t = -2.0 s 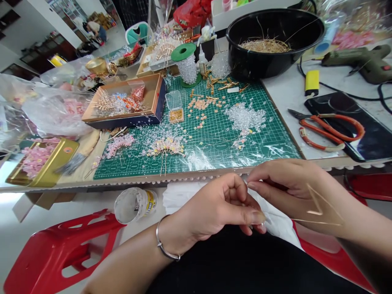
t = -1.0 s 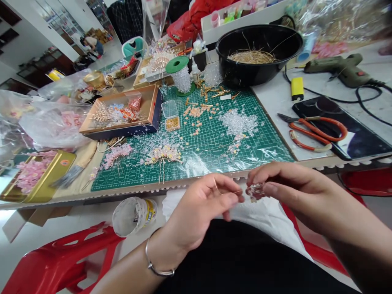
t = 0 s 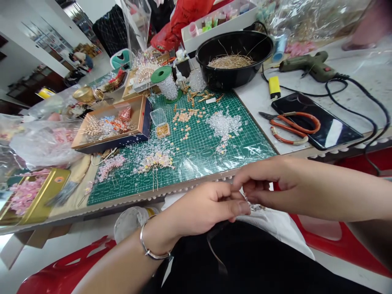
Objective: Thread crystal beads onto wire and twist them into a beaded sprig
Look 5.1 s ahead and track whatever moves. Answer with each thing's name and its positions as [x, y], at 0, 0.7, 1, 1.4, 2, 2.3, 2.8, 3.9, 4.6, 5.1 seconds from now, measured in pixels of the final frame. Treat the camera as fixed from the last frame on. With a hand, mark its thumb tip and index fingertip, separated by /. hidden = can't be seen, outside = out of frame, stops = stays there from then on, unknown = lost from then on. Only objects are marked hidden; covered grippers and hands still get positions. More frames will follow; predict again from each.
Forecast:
pink and clear beaded wire sprig: [252, 204] [233, 178] [232, 176] [228, 172] [225, 171] [227, 172] [230, 184] [233, 198] [232, 192] [224, 178]
left hand: [255, 208]/[246, 217] [224, 188]/[235, 192] [223, 187]/[230, 193] [214, 179]/[224, 180] [238, 183]/[237, 179] [228, 188]/[224, 179] [228, 188]/[226, 196] [236, 210]/[229, 205] [233, 189]/[229, 199] [225, 175]/[223, 187]

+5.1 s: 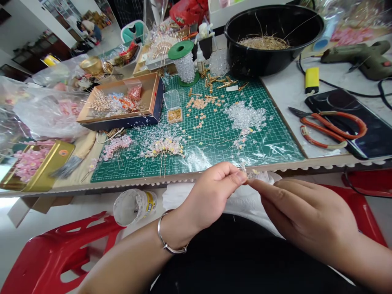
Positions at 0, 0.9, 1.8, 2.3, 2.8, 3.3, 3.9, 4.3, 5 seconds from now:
pink and clear beaded wire sprig: [247, 175] [252, 199] [251, 186] [255, 185] [259, 187] [253, 208] [258, 188] [256, 214] [262, 192]
left hand: [251, 172]/[244, 185] [255, 202]/[241, 205] [255, 186]/[245, 191] [254, 189]/[245, 191] [251, 193]/[246, 194] [247, 191]/[244, 198] [256, 219]/[254, 221] [247, 197]/[239, 199] [260, 213]/[257, 213]

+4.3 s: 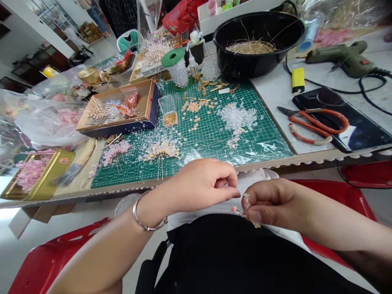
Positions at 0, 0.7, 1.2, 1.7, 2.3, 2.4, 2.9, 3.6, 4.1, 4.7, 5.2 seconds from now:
pink and clear beaded wire sprig: [246, 209] [250, 188] [251, 194] [252, 196] [250, 185] [251, 186] [250, 187] [247, 202] [234, 204] [164, 199] [154, 190]
left hand: [238, 193]/[231, 196] [246, 207]/[246, 208] [233, 208]/[248, 211] [228, 203]/[242, 207] [248, 193]/[244, 196] [249, 193]/[245, 196] [252, 188]/[248, 187] [250, 191]/[247, 200] [231, 205]/[229, 206] [157, 202]/[165, 208] [146, 198]/[160, 202]
right hand: [240, 214]/[251, 223] [246, 191]/[255, 203] [249, 193]/[252, 199] [252, 197]/[251, 203] [247, 193]/[251, 200] [251, 190]/[248, 196] [245, 184]/[245, 194] [256, 209]/[232, 191] [234, 212]/[227, 204] [149, 128]/[153, 133] [146, 142]/[146, 138]

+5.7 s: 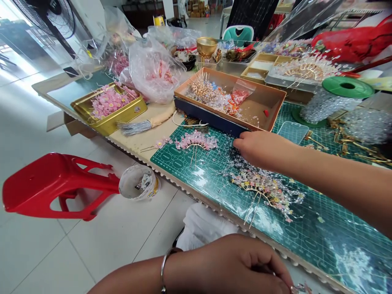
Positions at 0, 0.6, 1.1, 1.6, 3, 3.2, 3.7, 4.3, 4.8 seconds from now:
pink and clear beaded wire sprig: [302, 289] outside outside outside hidden hidden hidden hidden hidden
thin wire strand with clear crystal beads: [234, 152] [256, 133] [279, 126] [273, 134] hidden hidden hidden hidden hidden
right hand: [238, 155]/[238, 150] [261, 135]/[265, 135] [306, 108]/[303, 112] [292, 111]/[293, 114] unknown

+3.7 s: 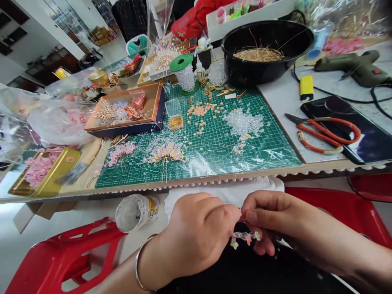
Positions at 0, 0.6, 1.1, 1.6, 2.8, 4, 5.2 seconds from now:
pink and clear beaded wire sprig: [244, 238] [246, 228] [242, 226] [241, 233] [236, 208] [174, 175] [236, 189]
thin wire strand with clear crystal beads: [277, 247] [273, 249] [265, 233] hidden hidden [228, 196] [214, 197]
left hand: [228, 216]/[236, 218] [236, 217]/[236, 218] [224, 204]/[229, 208] [219, 206]/[226, 211] [225, 203]/[232, 207] [174, 183]/[178, 186] [230, 197]/[230, 203]
right hand: [240, 211]/[248, 228] [234, 212]/[246, 226] [236, 201]/[226, 201] [235, 210]/[242, 224] [233, 200]/[239, 209] [244, 189]/[254, 202] [236, 196]/[238, 208]

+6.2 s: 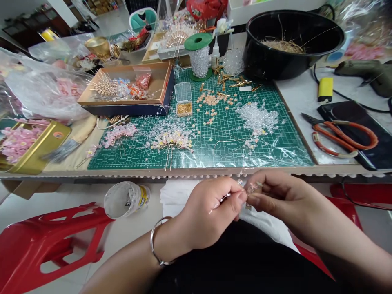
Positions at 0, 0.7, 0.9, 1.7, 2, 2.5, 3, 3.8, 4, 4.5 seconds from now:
pink and clear beaded wire sprig: [252, 192] [253, 194] [253, 191] [260, 181] [258, 183] [256, 189] [259, 186] [258, 175] [253, 171] [254, 177]
thin wire strand with clear crystal beads: [223, 198] [227, 187] [226, 187] [236, 174] [239, 175] [237, 183] [236, 177] [237, 174] [232, 176] [237, 175]
left hand: [246, 193]/[240, 215] [248, 196]/[244, 204] [248, 193]/[243, 202] [236, 196]/[231, 194] [234, 196]/[236, 196] [227, 189]/[230, 194] [224, 200]/[228, 208] [262, 220]/[277, 228] [268, 218]/[285, 236] [233, 221]/[226, 227]
right hand: [243, 194]/[247, 196] [242, 199]/[249, 207] [244, 192]/[252, 207] [254, 180]/[266, 195] [254, 181]/[263, 195] [253, 190]/[256, 198] [255, 186]/[258, 195] [252, 175]/[256, 187] [247, 169]/[249, 178] [249, 179]/[251, 188]

